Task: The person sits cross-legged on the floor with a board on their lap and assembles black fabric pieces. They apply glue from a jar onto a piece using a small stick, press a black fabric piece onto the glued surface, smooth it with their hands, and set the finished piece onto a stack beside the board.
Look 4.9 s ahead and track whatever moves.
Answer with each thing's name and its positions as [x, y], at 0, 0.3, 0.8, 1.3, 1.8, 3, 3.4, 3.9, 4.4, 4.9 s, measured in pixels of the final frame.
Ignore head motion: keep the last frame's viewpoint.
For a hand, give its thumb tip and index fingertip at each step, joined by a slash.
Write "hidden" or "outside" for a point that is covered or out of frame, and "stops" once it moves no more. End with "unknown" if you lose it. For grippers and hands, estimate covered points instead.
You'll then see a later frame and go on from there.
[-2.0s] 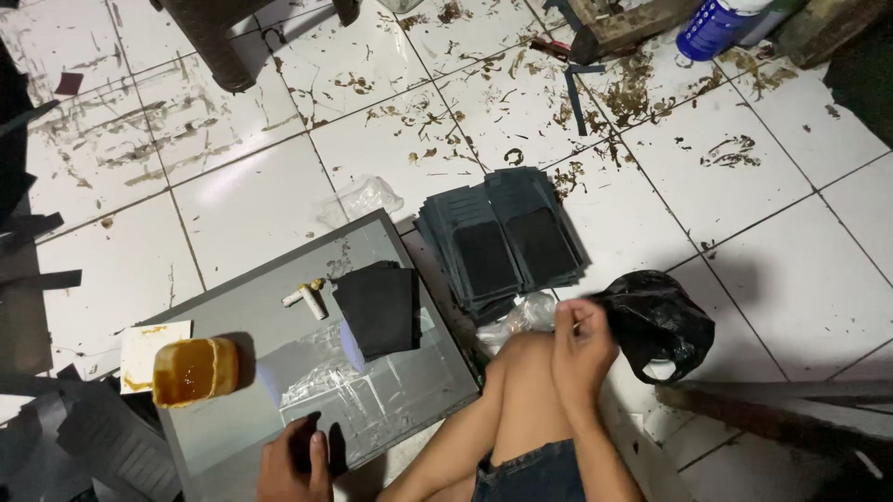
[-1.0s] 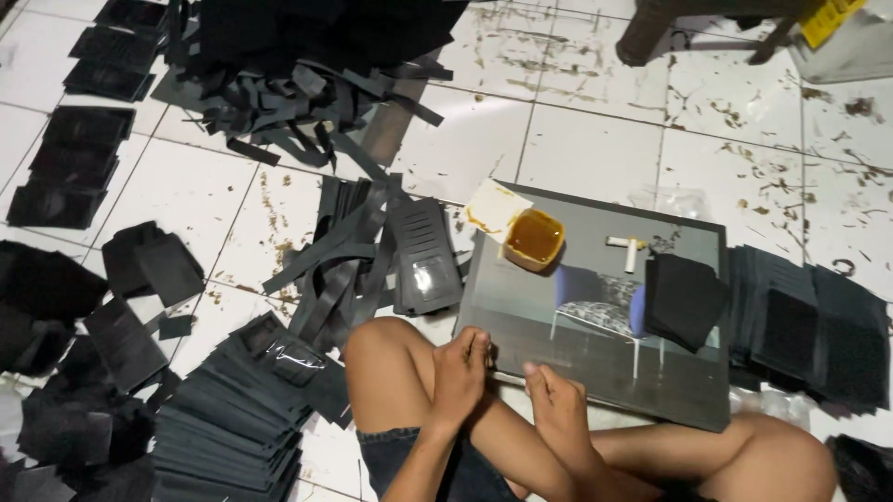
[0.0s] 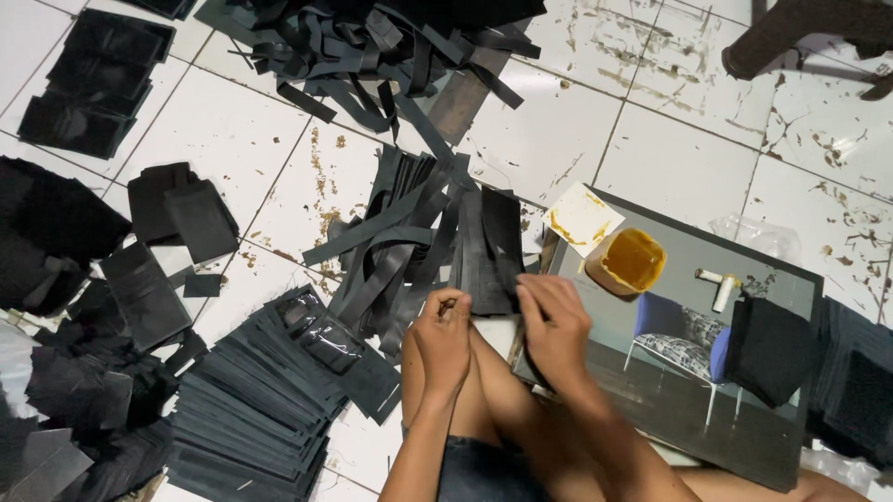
dark card-slot wallet panel with clear window: [495, 254] [568, 329] [683, 354] [680, 355] [665, 350] stops
small white glue applicator stick: [723, 294] [723, 294] [723, 294] [723, 294] [723, 294] [658, 265] [637, 257] [666, 270] [683, 313] [702, 351]
left hand: [469, 298]/[467, 301] [490, 318]/[492, 322] [591, 364]/[591, 360] [641, 380]/[652, 355] [637, 357]/[651, 322] [628, 349]/[640, 316] stops
right hand: [519, 286]/[515, 280] [648, 362]/[633, 354] [689, 434]/[689, 415] [663, 418]/[691, 391] [690, 362]/[705, 346] [662, 271]/[660, 262] [629, 257]/[635, 251] [668, 266]/[665, 266] [703, 309]/[698, 297] [711, 362]/[717, 356]

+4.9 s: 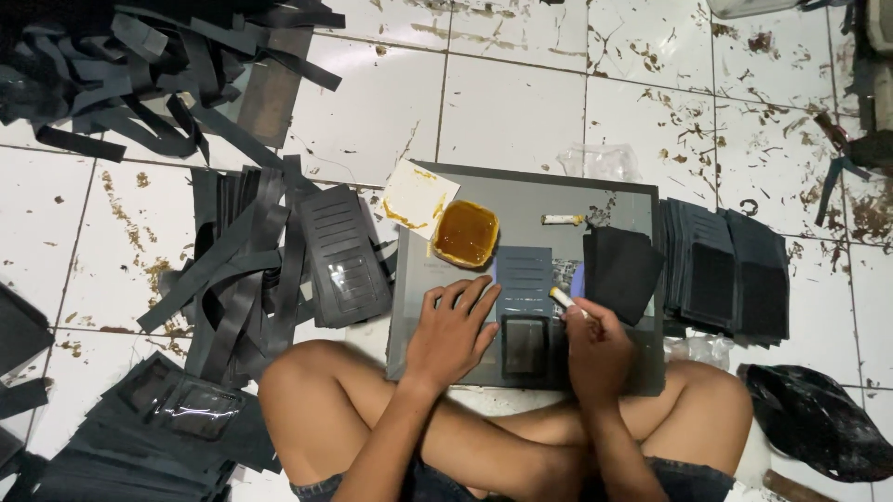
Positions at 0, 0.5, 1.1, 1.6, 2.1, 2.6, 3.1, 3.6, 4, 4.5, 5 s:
small white glue applicator stick: [564, 300] [554, 314] [527, 314] [510, 315] [508, 323] [504, 357] [504, 389] [553, 321] [480, 244] [496, 236] [571, 286]
right hand: [572, 310]/[577, 301] [553, 325]/[556, 322] [525, 320]/[523, 320] [509, 321]/[508, 318] [509, 326]/[506, 321] [504, 365]/[499, 354] [507, 401]/[501, 388] [555, 336]/[569, 318] [482, 248]/[480, 239] [506, 238]/[503, 232] [599, 288]/[590, 276]

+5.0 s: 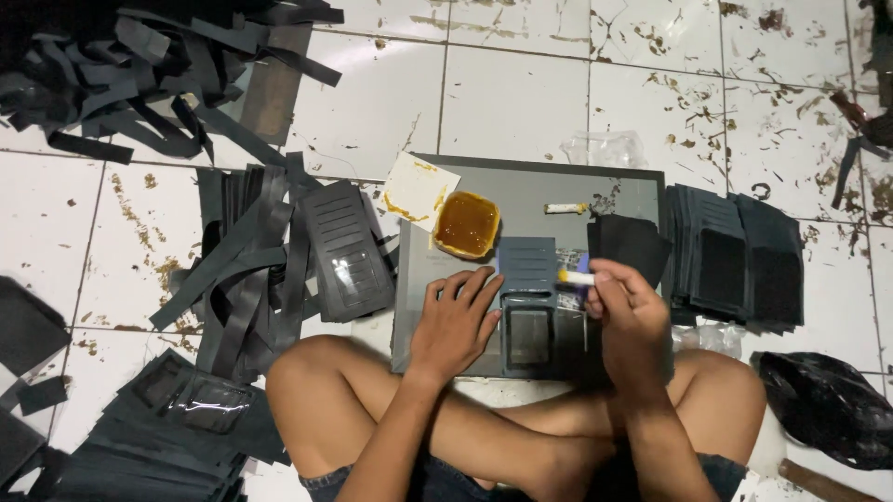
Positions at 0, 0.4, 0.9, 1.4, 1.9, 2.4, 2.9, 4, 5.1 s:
small white glue applicator stick: [576, 278] [559, 302] [565, 310] [568, 346] [563, 376] [513, 378] [541, 372] [538, 382] [582, 364]
right hand: [604, 279]/[595, 267] [564, 311]/[562, 299] [570, 315]/[566, 307] [571, 349]/[569, 342] [568, 385]/[563, 375] [515, 395]/[515, 380] [547, 385]/[545, 374] [547, 392]/[544, 384] [583, 386]/[600, 371]

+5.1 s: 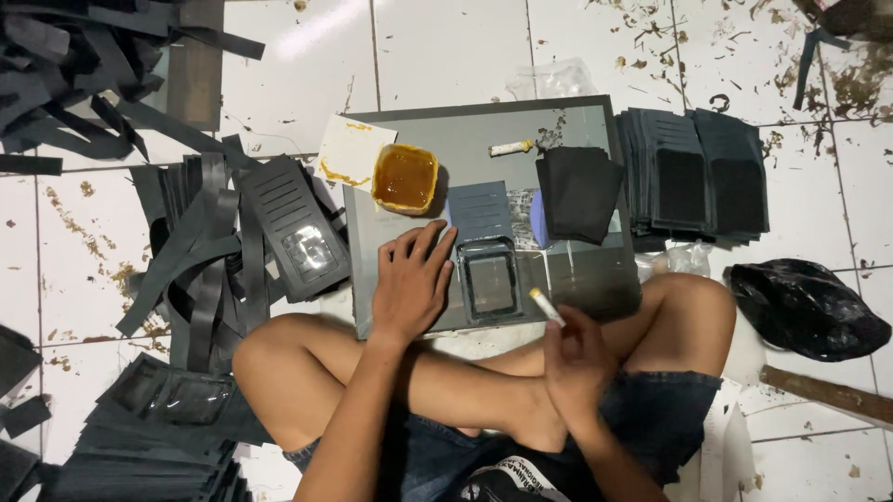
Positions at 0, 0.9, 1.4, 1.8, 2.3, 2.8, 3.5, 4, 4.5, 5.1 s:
small white glue applicator stick: [547, 307] [515, 159] stops
black fabric rectangle: [580, 194] [580, 194] [580, 194] [580, 194] [580, 194] [587, 204] [588, 302] [577, 311] [564, 342] [527, 333]
black fabric rectangle: hidden hidden hidden hidden hidden hidden hidden hidden [597, 310] [578, 196]
left hand: [448, 263]/[451, 227] [449, 262]/[460, 226] [448, 261]/[453, 223] [443, 262]/[449, 234] [417, 267]/[422, 255] [477, 312]/[484, 303] [583, 335]/[578, 342] [591, 356]/[579, 347] [536, 340]/[538, 344] [490, 344]/[493, 342]
right hand: [551, 328]/[566, 310] [510, 170]/[517, 160] [500, 201]/[488, 194] [557, 216]/[567, 201] [552, 226]/[569, 210] [599, 239]/[602, 231] [592, 353]/[585, 337] [590, 348]/[577, 335] [642, 327]/[632, 315] [588, 263]/[595, 248]

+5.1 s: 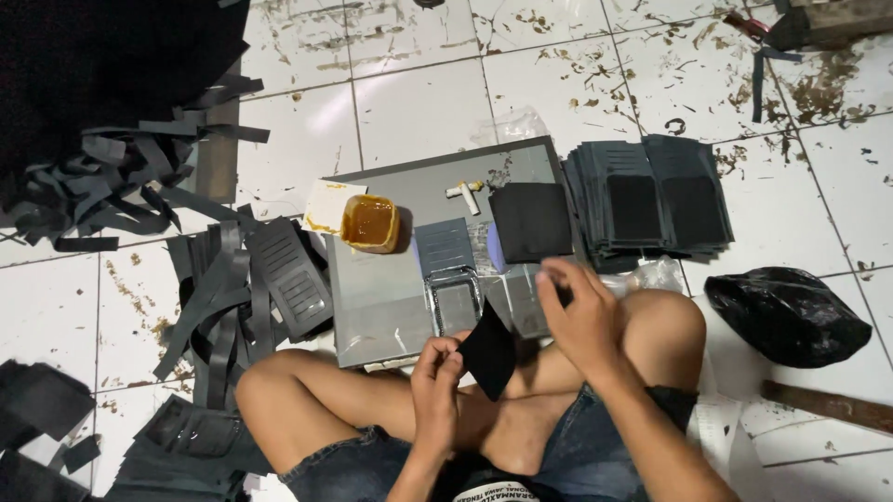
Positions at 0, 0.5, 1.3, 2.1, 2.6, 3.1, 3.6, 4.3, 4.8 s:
black fabric rectangle: [488, 349] [481, 348] [462, 305] stops
left hand: [458, 361]/[461, 359] [452, 367]/[456, 357] [443, 314]/[441, 324] [447, 318]/[441, 327] [446, 318]/[440, 329] [448, 318]/[440, 328] [448, 318]/[436, 318] [445, 319]/[435, 279] [446, 319]/[436, 279]
right hand: [542, 280]/[548, 265] [501, 356]/[492, 343] [487, 302]/[491, 302] [486, 302]/[494, 309] stops

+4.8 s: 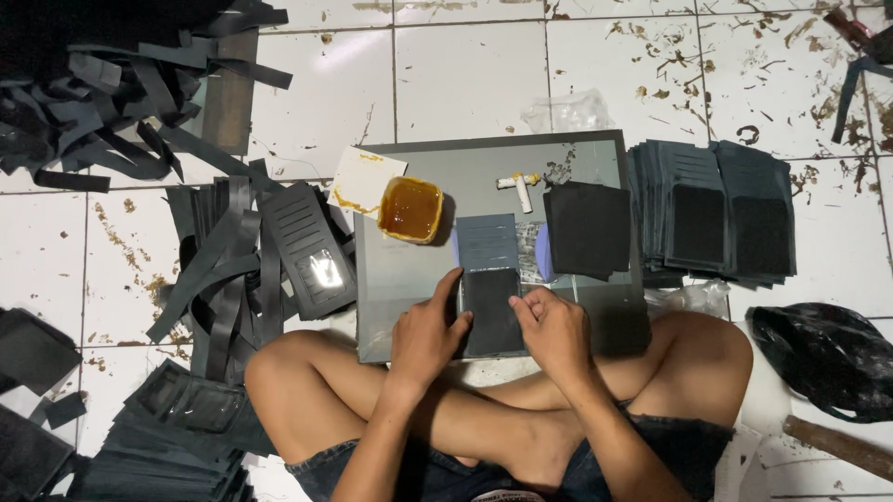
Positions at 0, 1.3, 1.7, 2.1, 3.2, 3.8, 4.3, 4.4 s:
left hand: [467, 320]/[460, 274] [462, 279]/[456, 275] [461, 277]/[453, 275] [460, 278]/[451, 276] [444, 272]/[439, 273] stops
right hand: [514, 304]/[524, 314] [481, 303]/[474, 277] [498, 299]/[495, 271] [499, 302]/[495, 271] [472, 393]/[452, 349] [457, 348]/[442, 311] [478, 380]/[465, 349] [470, 348]/[461, 313]

